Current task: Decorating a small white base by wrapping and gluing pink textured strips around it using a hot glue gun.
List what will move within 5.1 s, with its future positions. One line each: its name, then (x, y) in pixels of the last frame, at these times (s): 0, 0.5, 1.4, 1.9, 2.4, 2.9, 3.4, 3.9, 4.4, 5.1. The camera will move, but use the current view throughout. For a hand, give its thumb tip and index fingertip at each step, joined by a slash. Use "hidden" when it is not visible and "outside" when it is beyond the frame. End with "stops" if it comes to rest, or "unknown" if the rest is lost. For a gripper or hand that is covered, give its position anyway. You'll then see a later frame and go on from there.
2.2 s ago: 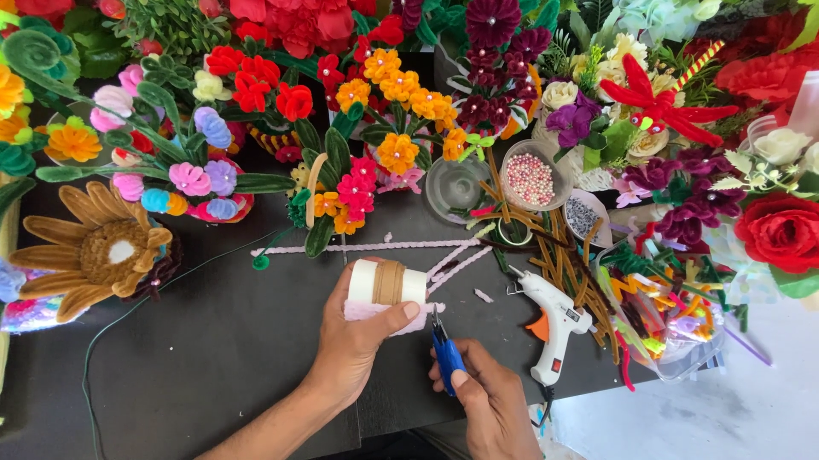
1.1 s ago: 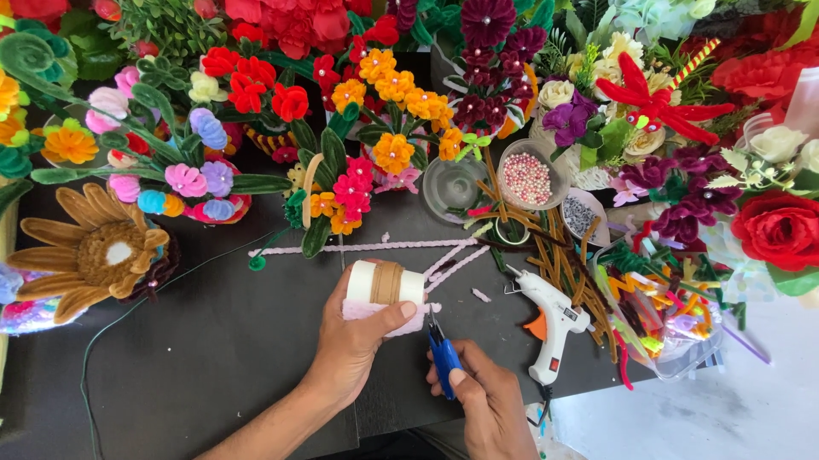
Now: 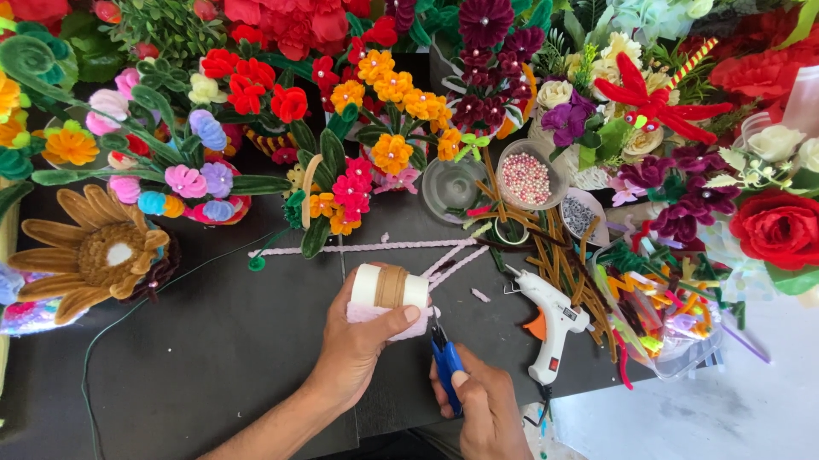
white cup with brown band and pink strips: (388, 300) (372, 289) (382, 298) (382, 299) (388, 302) (399, 304) (411, 297) (389, 300) (395, 302) (417, 301)
blue-handled wire cutters: (445, 359) (462, 355) (432, 360) stops
left hand: (417, 311)/(399, 275) (399, 300)/(379, 267) (413, 318)/(376, 275) (413, 316)/(376, 275) (421, 323)/(382, 278) (415, 317)/(399, 280) (428, 321)/(396, 260) (385, 294)/(397, 270) (391, 287)/(407, 282) (415, 303)/(421, 269)
right hand: (455, 370)/(429, 382) (460, 365)/(457, 346) (431, 336)/(434, 327) (424, 326)/(428, 317) (432, 324)/(424, 322) (440, 319)/(433, 329) (460, 309)/(448, 314) (458, 327)/(464, 308) (415, 334)/(428, 308) (438, 328)/(449, 295)

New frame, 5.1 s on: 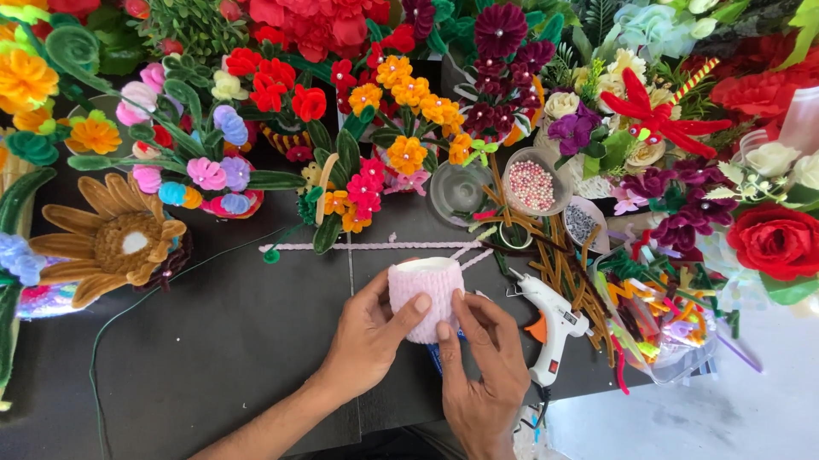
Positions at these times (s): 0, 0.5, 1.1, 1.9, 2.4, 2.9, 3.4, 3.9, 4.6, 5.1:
white cup with brown band and pink strips: (426, 299) (429, 299) (428, 302) (445, 297) (447, 299) (446, 302) (446, 303) (450, 296) (314, 300) (275, 297)
pink twisted pipe-cleaner strip: (459, 253) (459, 253) (459, 253) (459, 253) (459, 253) (459, 253) (459, 253) (459, 253) (459, 253) (367, 291)
left hand: (425, 300)/(431, 268) (430, 309)/(423, 263) (422, 302)/(427, 264) (425, 305)/(421, 255) (422, 299)/(419, 261) (430, 313)/(419, 264) (433, 314)/(420, 267) (432, 320)/(427, 260) (261, 304)/(355, 257) (217, 285)/(340, 254)
right hand: (447, 325)/(459, 294) (449, 319)/(460, 298) (441, 328)/(447, 312) (478, 312)/(481, 278) (472, 314)/(473, 282) (470, 310)/(455, 279) (474, 310)/(453, 288) (449, 321)/(487, 280) (360, 353)/(359, 342) (342, 336)/(338, 327)

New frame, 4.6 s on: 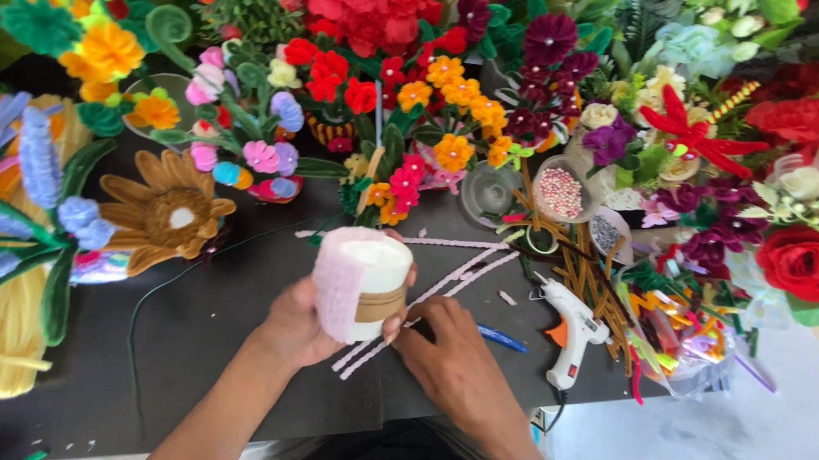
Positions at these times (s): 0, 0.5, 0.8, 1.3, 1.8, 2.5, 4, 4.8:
white cup with brown band and pink strips: (362, 284) (326, 277) (284, 272) (386, 312) (423, 298) (426, 284) (435, 309) (435, 314)
pink twisted pipe-cleaner strip: (424, 296) (427, 277) (443, 298) (660, 270) (599, 373) (445, 330) (441, 390) (436, 393)
left hand: (318, 283)/(398, 247) (277, 261)/(386, 242) (181, 277)/(344, 222) (356, 275)/(448, 294) (423, 307)/(446, 263) (445, 308)/(436, 260) (459, 315)/(447, 282) (462, 325)/(451, 290)
right hand: (392, 341)/(391, 330) (377, 323)/(373, 313) (452, 297)/(442, 286) (701, 276)/(726, 281) (616, 323)/(605, 334) (446, 327)/(450, 313) (468, 318)/(460, 301) (463, 320)/(463, 302)

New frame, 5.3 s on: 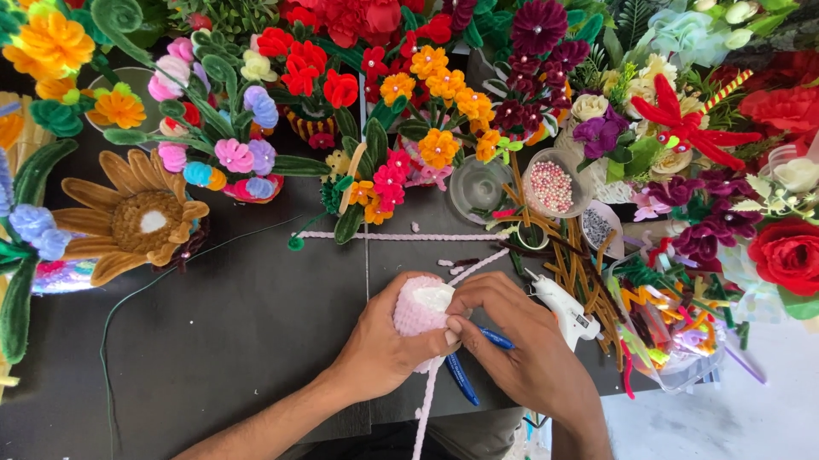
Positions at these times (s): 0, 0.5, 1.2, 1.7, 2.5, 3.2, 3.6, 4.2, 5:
white cup with brown band and pink strips: (424, 317) (422, 307) (421, 310) (422, 311) (422, 314) (405, 294) (404, 294) (399, 290) (390, 292)
pink twisted pipe-cleaner strip: (426, 401) (422, 401) (421, 404) (422, 404) (422, 402) (427, 385) (425, 332) (426, 391) (437, 392)
left hand: (456, 333)/(443, 292) (452, 337)/(439, 283) (454, 346)/(444, 287) (456, 353)/(445, 290) (447, 342)/(445, 292) (417, 299)/(406, 257) (406, 273)/(413, 266) (434, 306)/(413, 273) (417, 287)/(424, 300)
right hand: (450, 326)/(451, 317) (453, 331)/(449, 316) (452, 340)/(447, 333) (457, 340)/(449, 332) (456, 332)/(447, 329) (439, 348)/(454, 336) (430, 344)/(425, 353) (420, 342)/(411, 354) (420, 334)/(411, 325)

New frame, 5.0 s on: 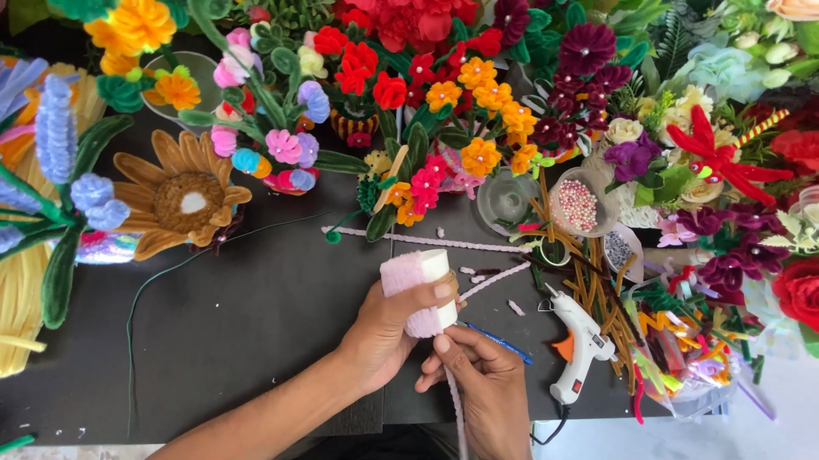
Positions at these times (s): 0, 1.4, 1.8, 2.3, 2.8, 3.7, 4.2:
white cup with brown band and pink strips: (420, 293) (439, 312) (427, 301) (421, 293) (420, 291) (422, 294) (425, 297)
blue-handled wire cutters: (494, 342) (494, 342) (494, 342) (479, 353) (493, 359) stops
pink twisted pipe-cleaner strip: (456, 396) (482, 347) (514, 335) (527, 312) (547, 302) (544, 304) (538, 318)
left hand: (449, 290)/(452, 304) (462, 335)/(459, 277) (451, 316)/(434, 278) (445, 301)/(429, 273) (445, 303)/(415, 264) (448, 306)/(419, 268) (453, 310)/(423, 271)
right hand: (439, 337)/(430, 328) (471, 345)/(463, 349) (513, 356)/(544, 352) (462, 382)/(502, 337) (488, 375)/(463, 356) (482, 363)/(460, 360) (484, 366)/(461, 377)

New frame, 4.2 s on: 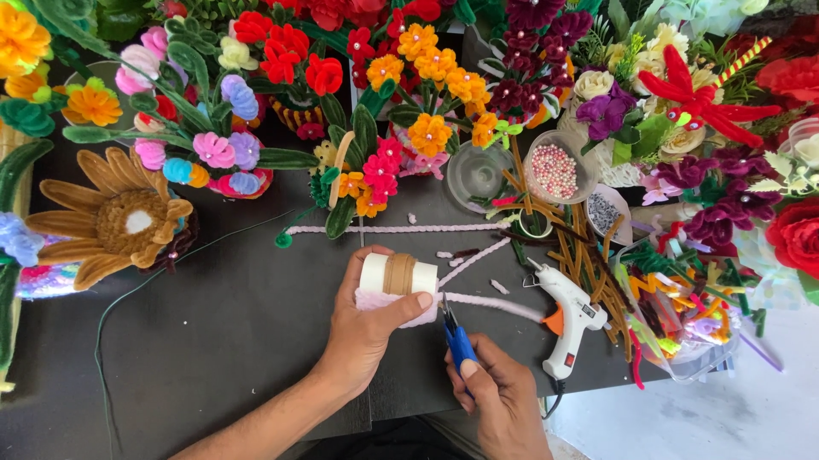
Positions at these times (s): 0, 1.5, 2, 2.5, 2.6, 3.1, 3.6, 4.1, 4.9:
white cup with brown band and pink strips: (397, 289) (398, 289) (405, 292) (414, 297) (414, 296) (409, 288) (392, 297) (383, 295) (403, 291)
blue-handled wire cutters: (459, 345) (431, 358) stops
pink twisted pipe-cleaner strip: (495, 304) (511, 297) (511, 297) (511, 297) (511, 297) (511, 297) (445, 299) (459, 264) (418, 327)
left hand: (426, 299)/(393, 262) (429, 305)/(392, 263) (436, 313)/(400, 267) (420, 309)/(409, 266) (420, 301)/(410, 263) (419, 295)/(398, 246) (371, 250)/(443, 283) (359, 245)/(439, 283) (430, 307)/(411, 258)
right hand: (465, 353)/(444, 366) (443, 314)/(446, 303) (450, 311)/(442, 312) (457, 313)/(448, 316) (456, 313)/(447, 318) (465, 306)/(453, 309) (463, 303)/(460, 294) (489, 290)/(490, 274) (438, 332)/(440, 314)

